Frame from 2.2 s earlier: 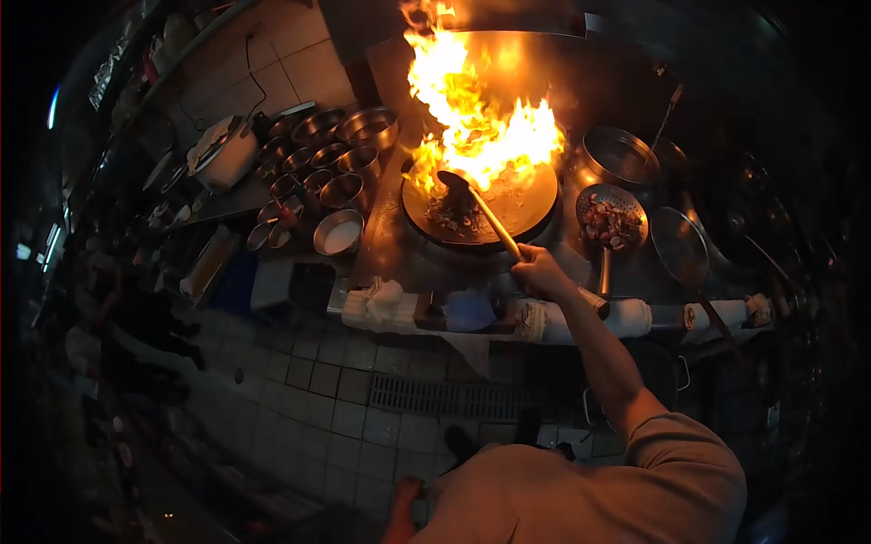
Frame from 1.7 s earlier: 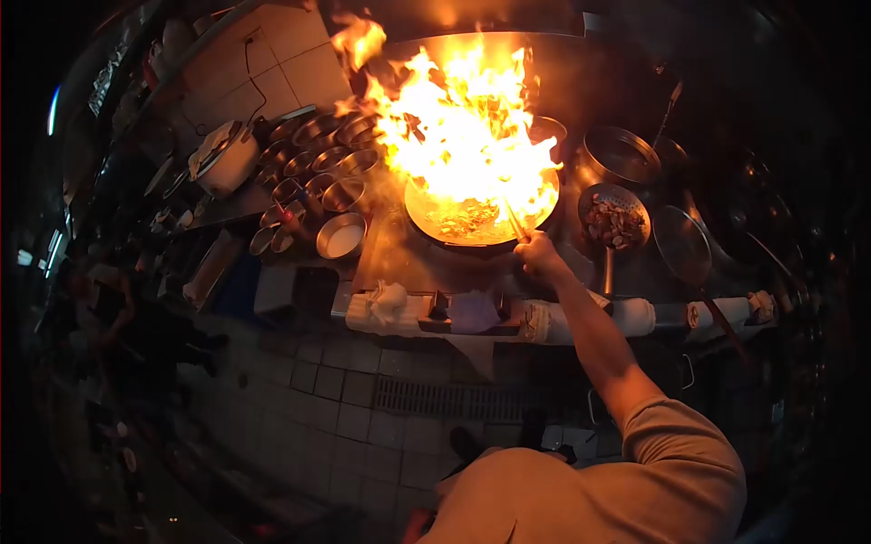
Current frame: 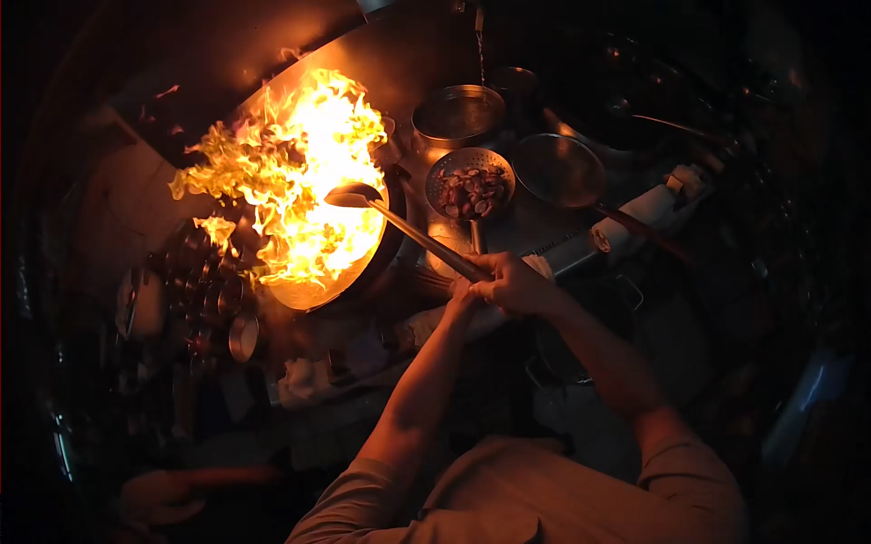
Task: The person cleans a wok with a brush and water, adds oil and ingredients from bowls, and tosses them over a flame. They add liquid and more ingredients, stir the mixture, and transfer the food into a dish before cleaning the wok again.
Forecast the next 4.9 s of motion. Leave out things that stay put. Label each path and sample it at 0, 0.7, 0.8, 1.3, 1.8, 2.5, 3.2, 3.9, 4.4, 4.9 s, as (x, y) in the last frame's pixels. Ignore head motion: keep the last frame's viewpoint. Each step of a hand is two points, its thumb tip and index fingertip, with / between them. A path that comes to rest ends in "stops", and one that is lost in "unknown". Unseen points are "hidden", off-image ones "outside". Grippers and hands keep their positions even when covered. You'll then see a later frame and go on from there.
long steel ladle with wooden grip: (406, 228) (572, 205) (574, 204) (554, 216) (574, 213) (365, 260) (340, 270) (336, 298) (337, 322) (327, 301)
large black wok: (327, 242) (327, 242) (327, 242) (327, 242) (327, 242) (327, 242) (327, 242) (336, 245) (327, 260) (328, 258)
perforated steel skimmer: (470, 185) (462, 178) (441, 171) (274, 205) (453, 184) (462, 181) stops
bunched white cloth: (302, 377) (302, 377) (302, 377) (302, 377) (302, 377) (294, 375) (316, 340) (333, 313) (314, 340) (318, 326)
batch of clams: (471, 190) (462, 185) (445, 177) (320, 244) (328, 252) (328, 252) (324, 250) (359, 245) (344, 254) (350, 239)
left hand: (487, 264)/(489, 259) (454, 254)/(454, 257) (425, 262)/(433, 260) (312, 291)/(310, 296) (458, 253)/(456, 256) (314, 384)/(291, 361) (296, 331)/(315, 328) (319, 302)/(330, 303) (299, 319)/(308, 318) (303, 310)/(308, 315)
right hand: (478, 292)/(467, 257) (611, 340)/(612, 299) (611, 344)/(614, 304) (598, 350)/(598, 308) (603, 342)/(607, 301) (433, 301)/(418, 270) (387, 326)/(383, 291) (397, 346)/(386, 312) (405, 381)/(402, 344) (376, 349)/(379, 315)

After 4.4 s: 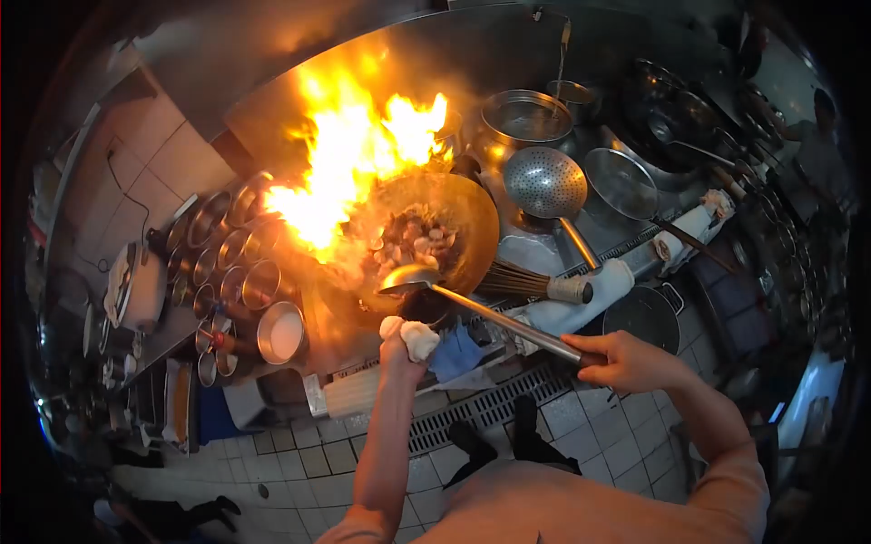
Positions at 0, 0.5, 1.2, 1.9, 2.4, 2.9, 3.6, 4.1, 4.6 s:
long steel ladle with wooden grip: (483, 311) (472, 287) (463, 297) (466, 270) (491, 268) (505, 269) (544, 259) (563, 253) (590, 148)
large black wok: (421, 245) (415, 243) (416, 231) (415, 243) (406, 261) (403, 238) (408, 280) (408, 281) (407, 226)
bunched white cloth: (412, 336) (407, 322) (404, 315) (403, 342) (412, 354) (412, 331) (396, 385) (402, 373) (421, 303)
left hand: (399, 311)/(411, 310) (395, 300)/(405, 306) (398, 297)/(411, 299) (401, 327)/(412, 323) (399, 337)/(412, 336) (396, 314)/(411, 315) (390, 362)/(398, 371) (394, 352)/(407, 355) (405, 306)/(406, 305)
right hand: (582, 368)/(564, 332) (550, 338)/(537, 303) (547, 358)/(531, 321) (537, 352)/(533, 310) (569, 390)/(565, 364) (543, 374)/(551, 381) (548, 394)/(554, 402) (559, 377)/(562, 378) (587, 176)/(589, 180)

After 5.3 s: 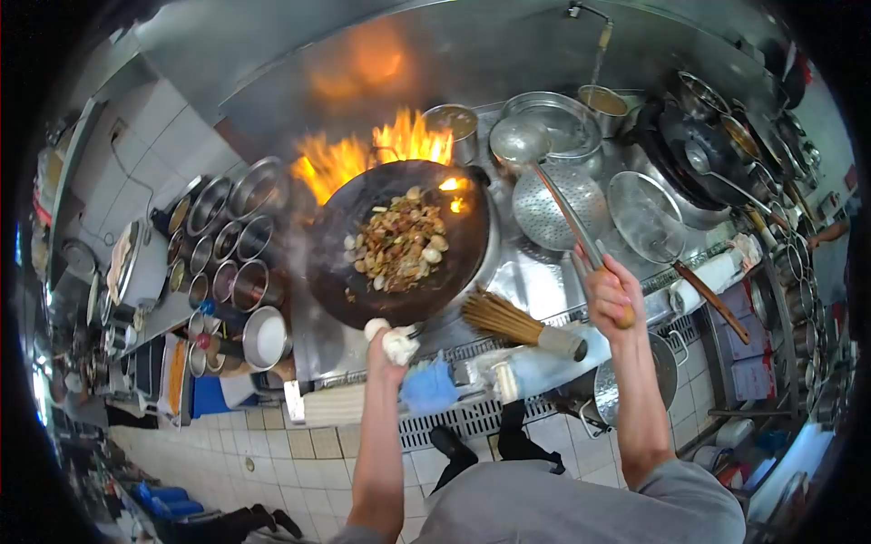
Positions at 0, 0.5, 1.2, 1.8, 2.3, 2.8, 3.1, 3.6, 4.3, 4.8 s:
long steel ladle with wooden grip: (565, 211) (430, 295) (427, 307) (572, 200) (608, 170) (551, 217) (493, 245) (245, 288) (236, 287) (314, 284)
bunched white cloth: (393, 341) (398, 334) (397, 335) (391, 342) (388, 344) (379, 369) (345, 399) (348, 395) (343, 400) (343, 400)
left hand: (388, 325)/(393, 324) (392, 320)/(398, 316) (391, 317)/(397, 317) (384, 321)/(389, 324) (385, 326)/(386, 327) (369, 352)/(375, 349) (359, 409)/(332, 393) (344, 401)/(340, 384) (293, 438)/(278, 415) (259, 405)/(248, 391)
right hand: (610, 258)/(584, 249) (465, 329)/(445, 323) (470, 371)/(468, 340) (566, 249)/(566, 231) (615, 196)/(620, 209) (608, 293)/(589, 268) (542, 352)/(538, 308) (273, 336)/(272, 311) (252, 313)/(253, 305) (325, 373)/(340, 338)

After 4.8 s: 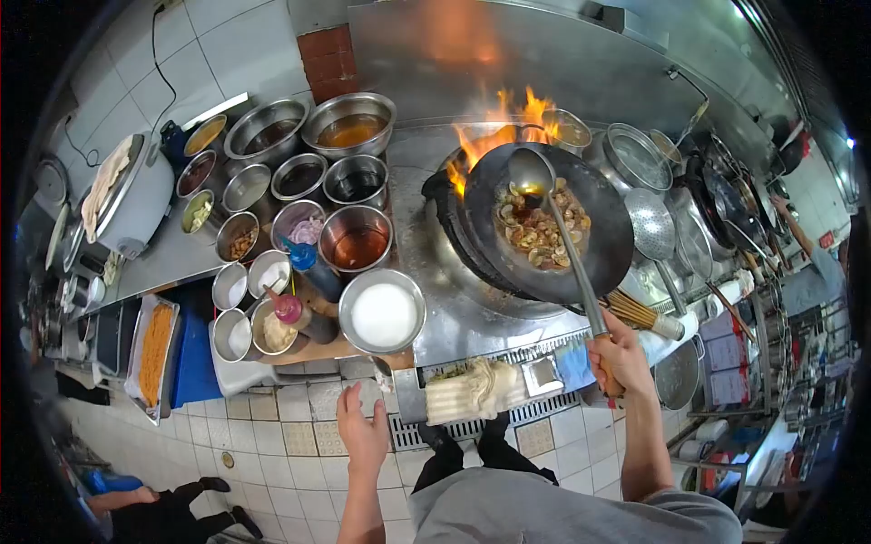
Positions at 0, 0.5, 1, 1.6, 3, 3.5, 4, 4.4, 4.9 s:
long steel ladle with wooden grip: (570, 248) (413, 219) (310, 224) (376, 211) (625, 287) (632, 302) (638, 258) (589, 254) (656, 306)
squeeze bottle with pink cap: (303, 318) (303, 318) (303, 318) (303, 318) (537, 299) (538, 318) (508, 334) (392, 369) (298, 307)
batch of clams: (542, 224) (542, 224) (542, 224) (542, 224) (558, 222) (564, 226) (557, 225) (548, 233) (569, 244)
left hand: (376, 405)/(360, 386) (375, 417)/(358, 402) (359, 453)/(343, 442) (328, 350)/(291, 343) (528, 327)/(524, 288) (526, 349)/(524, 310) (505, 368)/(487, 333) (410, 367)/(371, 344) (312, 303)/(279, 300)
right hand: (591, 343)/(591, 307) (449, 293)/(445, 257) (339, 271)/(330, 256) (425, 289)/(405, 265) (645, 357)/(637, 329) (641, 387)/(642, 359) (642, 328)/(644, 298) (620, 319)/(611, 294) (700, 389)/(699, 350)

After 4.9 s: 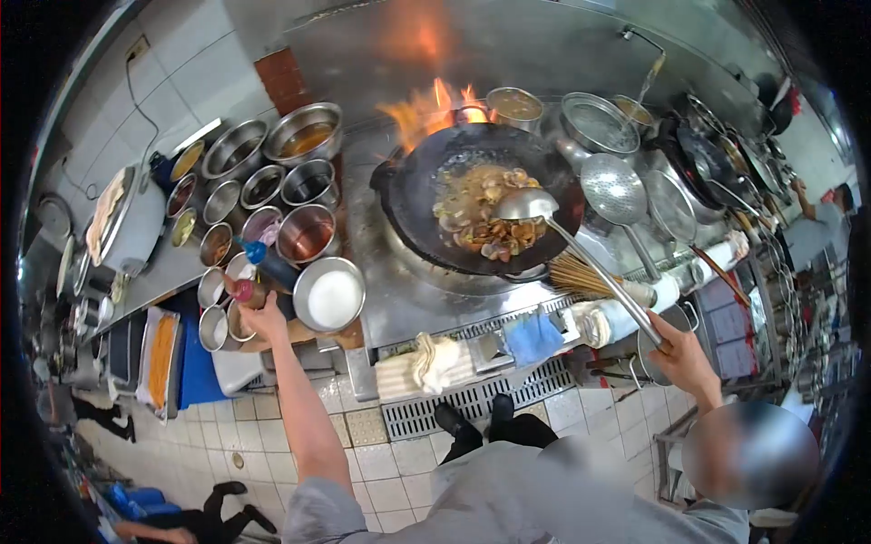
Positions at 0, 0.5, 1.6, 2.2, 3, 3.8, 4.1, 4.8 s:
long steel ladle with wooden grip: (593, 265) (567, 245) (617, 268) (596, 253) (593, 266) (650, 211) (624, 131) (532, 230)
large black wok: (480, 201) (480, 201) (480, 201) (488, 198) (498, 227) (486, 200) stops
bunched white cloth: (435, 360) (435, 360) (475, 407) (504, 287) (522, 336) (496, 318) (493, 434) (392, 387)
batch of clams: (490, 212) (490, 205) (542, 195) (507, 198) (497, 192) (484, 200) stops
left hand: (270, 292)/(244, 292) (293, 317)/(261, 314) (479, 399)/(474, 381) (495, 266)/(508, 272) (522, 321)/(523, 316) (500, 300)/(502, 298) (499, 417)/(492, 414) (397, 376)/(387, 369)
right hand: (660, 357)/(654, 313) (604, 326)/(603, 290) (685, 320)/(674, 288) (615, 338)/(616, 302) (647, 329)/(639, 295) (660, 271)/(660, 249) (626, 153)/(627, 158) (594, 323)/(578, 289)

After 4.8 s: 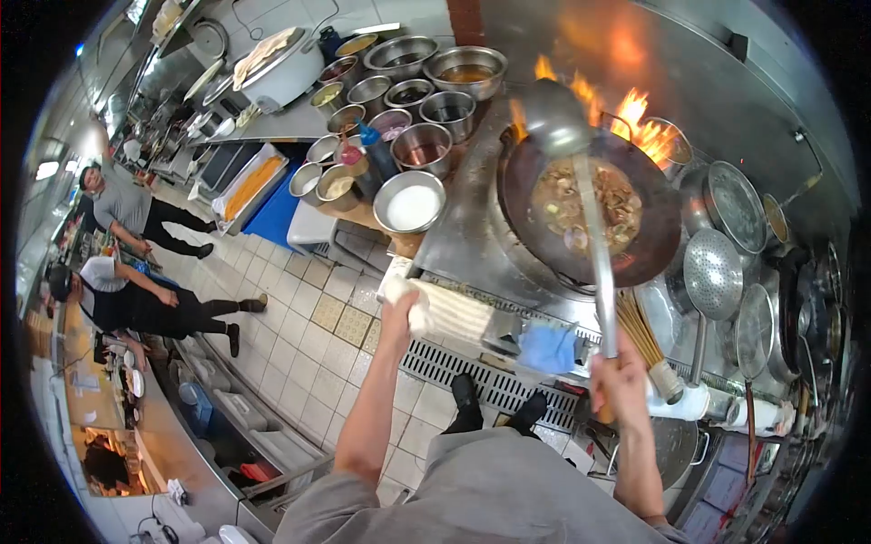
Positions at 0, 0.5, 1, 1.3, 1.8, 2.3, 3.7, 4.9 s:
long steel ladle with wooden grip: (596, 238) (436, 253) (432, 249) (425, 262) (423, 259) (432, 244) stops
bunched white cloth: (407, 302) (402, 243) (402, 242) (410, 238) (408, 238) (396, 238) (404, 243) (435, 305)
left hand: (414, 293)/(412, 284) (405, 231)/(401, 226) (404, 231)/(396, 222) (408, 230)/(395, 219) (406, 230)/(387, 217) (394, 228)/(380, 222) (405, 236)/(390, 220) (438, 308)/(416, 287)
right hand: (596, 361)/(607, 322) (461, 338)/(473, 298) (458, 336)/(470, 298) (456, 356)/(467, 313) (449, 349)/(461, 307) (465, 328)/(475, 285) (469, 320)/(478, 273) (460, 317)/(470, 273)

